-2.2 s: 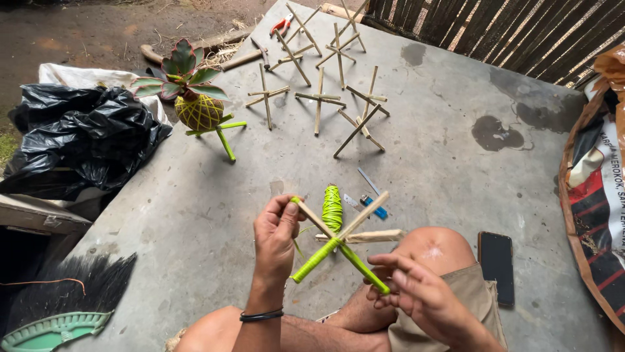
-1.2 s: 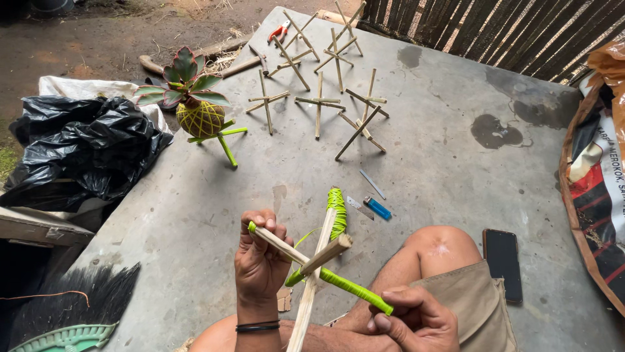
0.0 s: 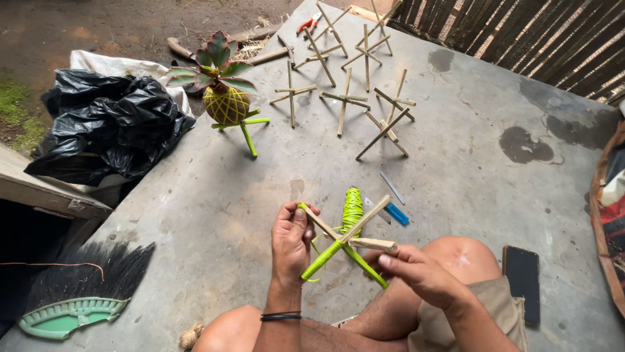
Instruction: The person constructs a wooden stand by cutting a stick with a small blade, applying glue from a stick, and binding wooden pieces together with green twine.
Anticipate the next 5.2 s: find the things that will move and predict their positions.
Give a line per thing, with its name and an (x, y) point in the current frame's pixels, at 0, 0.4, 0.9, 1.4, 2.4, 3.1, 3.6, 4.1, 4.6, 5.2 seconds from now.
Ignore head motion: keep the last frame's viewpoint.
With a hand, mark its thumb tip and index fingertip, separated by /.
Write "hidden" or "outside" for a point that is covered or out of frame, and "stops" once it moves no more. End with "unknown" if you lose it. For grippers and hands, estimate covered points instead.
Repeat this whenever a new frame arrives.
wooden stick stand partly wrapped in green twine: (344, 241) (347, 249) (346, 248) (340, 209) (304, 205) (298, 205) (295, 206) (295, 208) (310, 211) (278, 207)
translucent glue stick: (393, 188) (393, 188) (393, 188) (393, 188) (389, 184) (371, 193) (354, 210) (351, 213) (344, 208) (320, 206)
left hand: (300, 210)/(306, 206) (313, 212)/(320, 209) (315, 212)/(321, 209) (308, 230)/(307, 225) (320, 221)/(322, 223) (316, 219)/(319, 221) (313, 220)/(319, 217) (315, 221)/(318, 215) (327, 226)/(332, 220) (297, 218)/(303, 210)
right hand: (383, 263)/(368, 263) (372, 282)/(361, 279) (371, 282)/(358, 283) (354, 241)/(343, 239) (395, 198)/(401, 188) (375, 200)/(367, 201) (358, 225)/(350, 220) (354, 221)/(347, 219) (354, 222)/(350, 216) (380, 199)/(383, 189)

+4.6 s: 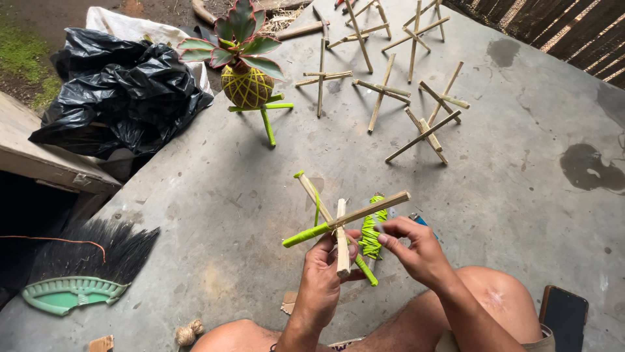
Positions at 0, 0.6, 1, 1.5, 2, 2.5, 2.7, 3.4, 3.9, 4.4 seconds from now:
wooden stick stand partly wrapped in green twine: (334, 226) (298, 217) (283, 216) (288, 214) stops
translucent glue stick: (376, 230) (350, 231) (342, 225) (347, 225) stops
blue lighter: (419, 221) (417, 230) (408, 205) (377, 241) (375, 240) stops
left hand: (353, 248)/(359, 239) (319, 234)/(327, 223) (302, 227)/(312, 219) (308, 226)/(315, 219) (312, 226)/(320, 219) stops
right hand: (381, 239)/(378, 231) (412, 210)/(416, 197) (399, 206)/(408, 199) (381, 221)/(371, 246) (381, 222)/(369, 245) (379, 223)/(366, 245) stops

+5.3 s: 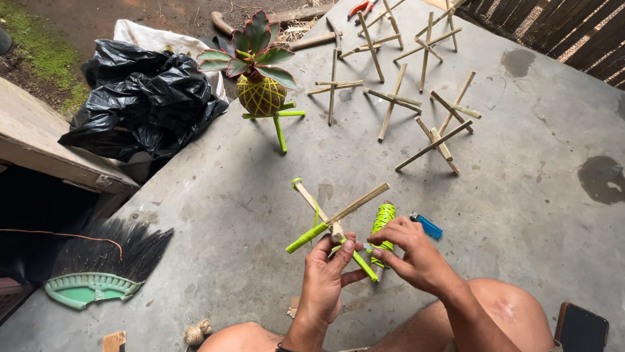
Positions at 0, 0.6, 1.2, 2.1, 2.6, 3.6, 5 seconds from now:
wooden stick stand partly wrapped in green twine: (329, 224) (318, 221) (314, 220) (310, 217) (297, 220) (305, 238) (314, 248)
translucent glue stick: (369, 247) (409, 215) (392, 236) (394, 242) (453, 213) stops
left hand: (348, 242)/(354, 236) (339, 237)/(344, 238) (334, 235)/(340, 233) (333, 233)/(337, 229) (322, 232)/(328, 228) (332, 239)/(333, 234) (341, 248)/(339, 234)
right hand: (374, 254)/(372, 242) (407, 221)/(402, 214) (393, 244)/(387, 236) (400, 250)/(390, 242) (454, 219)/(458, 212) (371, 251)/(369, 238) (379, 247)/(374, 235)

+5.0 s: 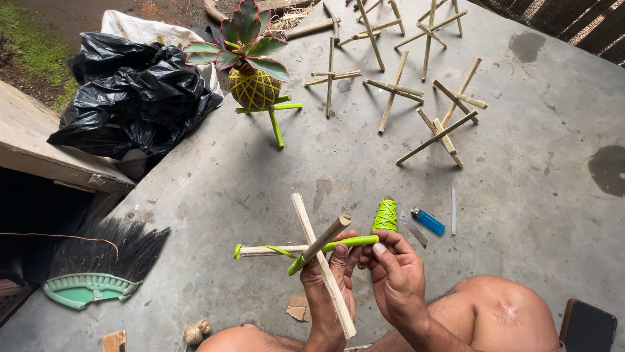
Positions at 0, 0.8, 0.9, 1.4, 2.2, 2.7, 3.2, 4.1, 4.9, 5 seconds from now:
left hand: (340, 249)/(339, 235) (337, 248)/(340, 238) (337, 247)/(340, 237) (338, 249)/(338, 237) (338, 249)/(338, 237) (341, 249)/(343, 236) (338, 263)/(342, 248) stops
right hand: (380, 247)/(375, 234) (379, 247)/(373, 235) (378, 247)/(373, 235) (377, 247)/(372, 235) (378, 248)/(373, 236) (381, 249)/(374, 236) (390, 269)/(393, 250) (387, 275)/(390, 256) stops

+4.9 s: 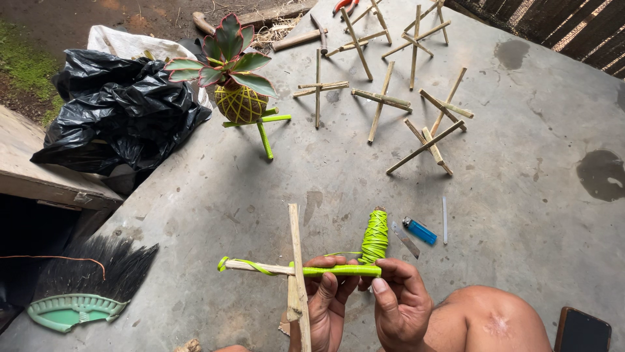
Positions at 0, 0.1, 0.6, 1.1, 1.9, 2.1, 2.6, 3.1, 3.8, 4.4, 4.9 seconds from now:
wooden stick stand partly wrapped in green twine: (297, 271) (297, 271) (300, 272) (301, 277) (303, 277) (303, 273) (304, 269) (302, 265) (297, 260) (289, 250) (315, 229)
left hand: (327, 275)/(331, 262) (328, 275)/(332, 262) (330, 274)/(334, 262) (332, 278)/(334, 264) (333, 274)/(335, 262) (333, 271)/(334, 260) (335, 266)/(334, 255) (330, 262)/(333, 251) (324, 260)/(325, 251) (319, 254)/(319, 247) (341, 246)/(341, 244)
right hand: (379, 283)/(381, 262) (378, 282)/(381, 262) (380, 281)/(383, 261) (380, 280)/(381, 260) (378, 275)/(379, 255) (377, 271)/(375, 253) (373, 263)/(369, 249) (370, 263)/(366, 249) (371, 265)/(363, 249) (410, 253)/(414, 248) (447, 216)/(443, 212)

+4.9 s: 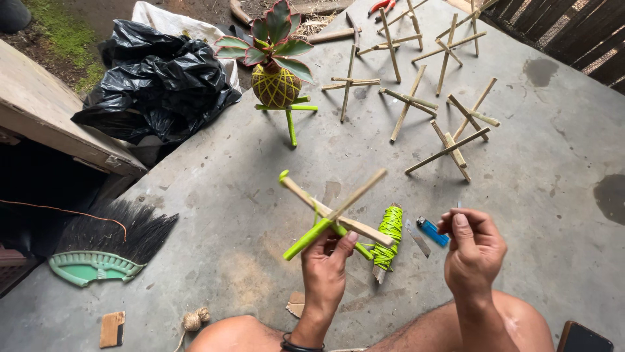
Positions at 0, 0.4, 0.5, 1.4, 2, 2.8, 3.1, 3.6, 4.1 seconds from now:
wooden stick stand partly wrapped in green twine: (330, 217) (365, 232) (366, 234) (376, 250) (371, 255) (369, 256) (373, 256) stops
left hand: (354, 235)/(354, 234) (376, 255)/(375, 243) (377, 257)/(376, 246) (327, 243)/(324, 229) (338, 238)/(331, 230) (362, 250)/(337, 202) (355, 250)/(315, 189) (344, 248)/(339, 217) (342, 242)/(337, 227)
right hand: (459, 218)/(455, 213) (393, 250)/(385, 239) (383, 259)/(375, 248) (379, 253)/(384, 250) (370, 259)/(376, 252) (368, 260)/(374, 254) (372, 258)/(372, 255) (378, 255)/(382, 249) (377, 259)/(384, 252)

